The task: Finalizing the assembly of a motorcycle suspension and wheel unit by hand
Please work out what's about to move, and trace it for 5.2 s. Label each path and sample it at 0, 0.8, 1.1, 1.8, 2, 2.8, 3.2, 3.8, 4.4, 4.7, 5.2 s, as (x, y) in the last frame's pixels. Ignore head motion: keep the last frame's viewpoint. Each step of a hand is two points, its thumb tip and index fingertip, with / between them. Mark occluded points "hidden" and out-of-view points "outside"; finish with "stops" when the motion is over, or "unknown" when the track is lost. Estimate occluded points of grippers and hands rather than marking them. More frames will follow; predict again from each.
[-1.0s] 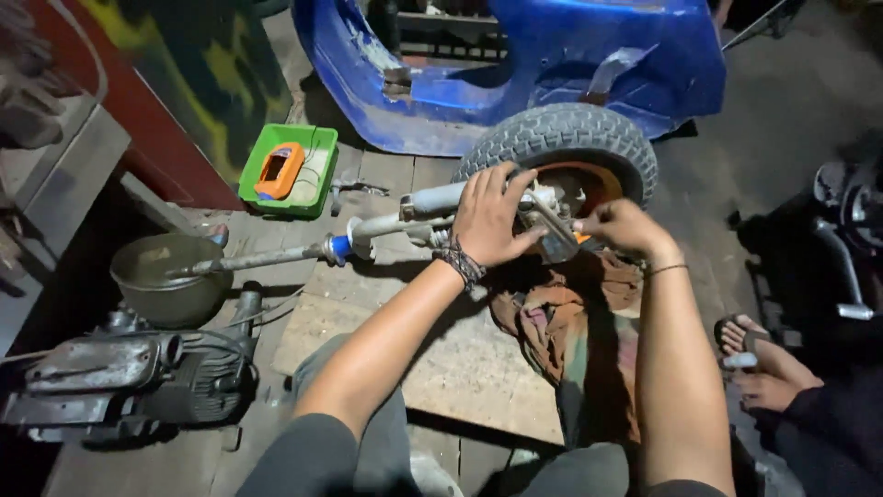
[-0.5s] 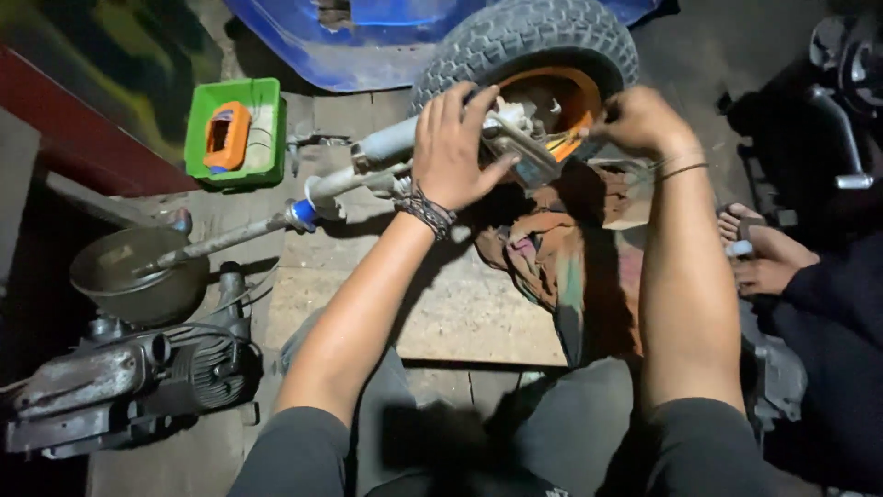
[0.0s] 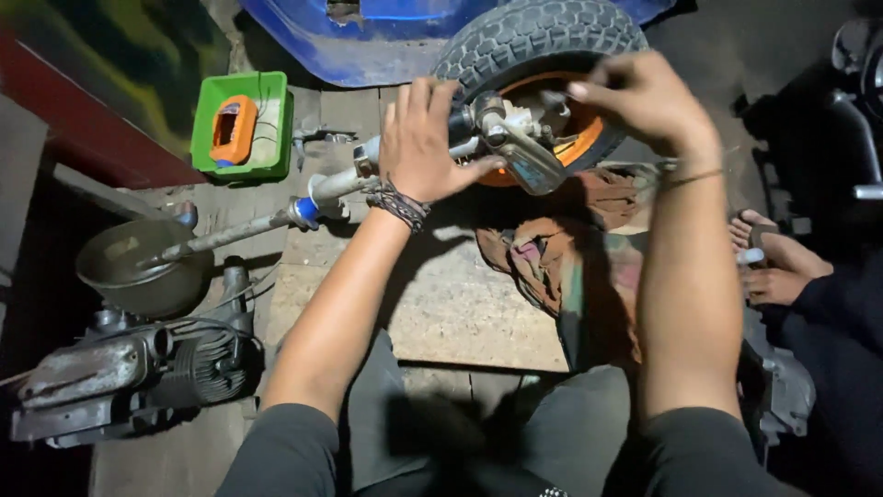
small metal wrench: (563, 99) (514, 115) (513, 103) (520, 112) (511, 94) (499, 104) (531, 90) (525, 110) (524, 115) (524, 115) (514, 115)
left hand: (506, 156)/(454, 89) (499, 149)/(445, 102) (500, 149)/(446, 106) (495, 149)/(442, 93) stops
right hand: (570, 91)/(590, 108) (504, 103)/(532, 116) (505, 96)/(529, 94) (523, 101)/(532, 103) (510, 88)/(522, 91) (499, 99)/(517, 92) (536, 72)/(564, 72) (531, 97)/(553, 114) (530, 97)/(547, 111) (530, 95)/(549, 115) (519, 106)/(519, 93)

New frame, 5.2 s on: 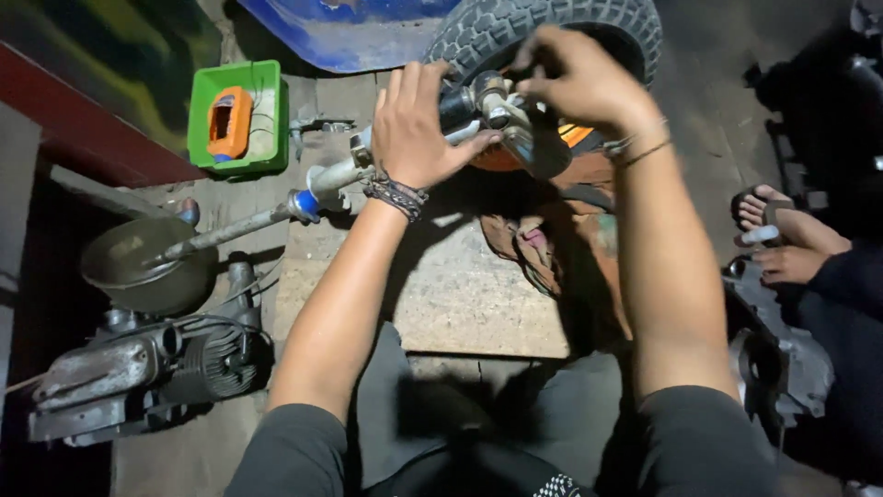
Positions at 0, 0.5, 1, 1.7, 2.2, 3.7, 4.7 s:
small metal wrench: (517, 94) (514, 100) (535, 93) (513, 93) (537, 77) hidden hidden
left hand: (503, 132)/(446, 72) (502, 137)/(447, 72) (501, 135)/(446, 70) (503, 134)/(449, 70) (500, 132)/(446, 66) (467, 133)/(443, 51) (474, 134)/(443, 53)
right hand: (522, 84)/(522, 70) (520, 95)/(521, 76) (554, 69)/(559, 53) (522, 86)/(526, 76) (548, 51)/(555, 47) (484, 111)/(470, 75) (463, 85)/(486, 87)

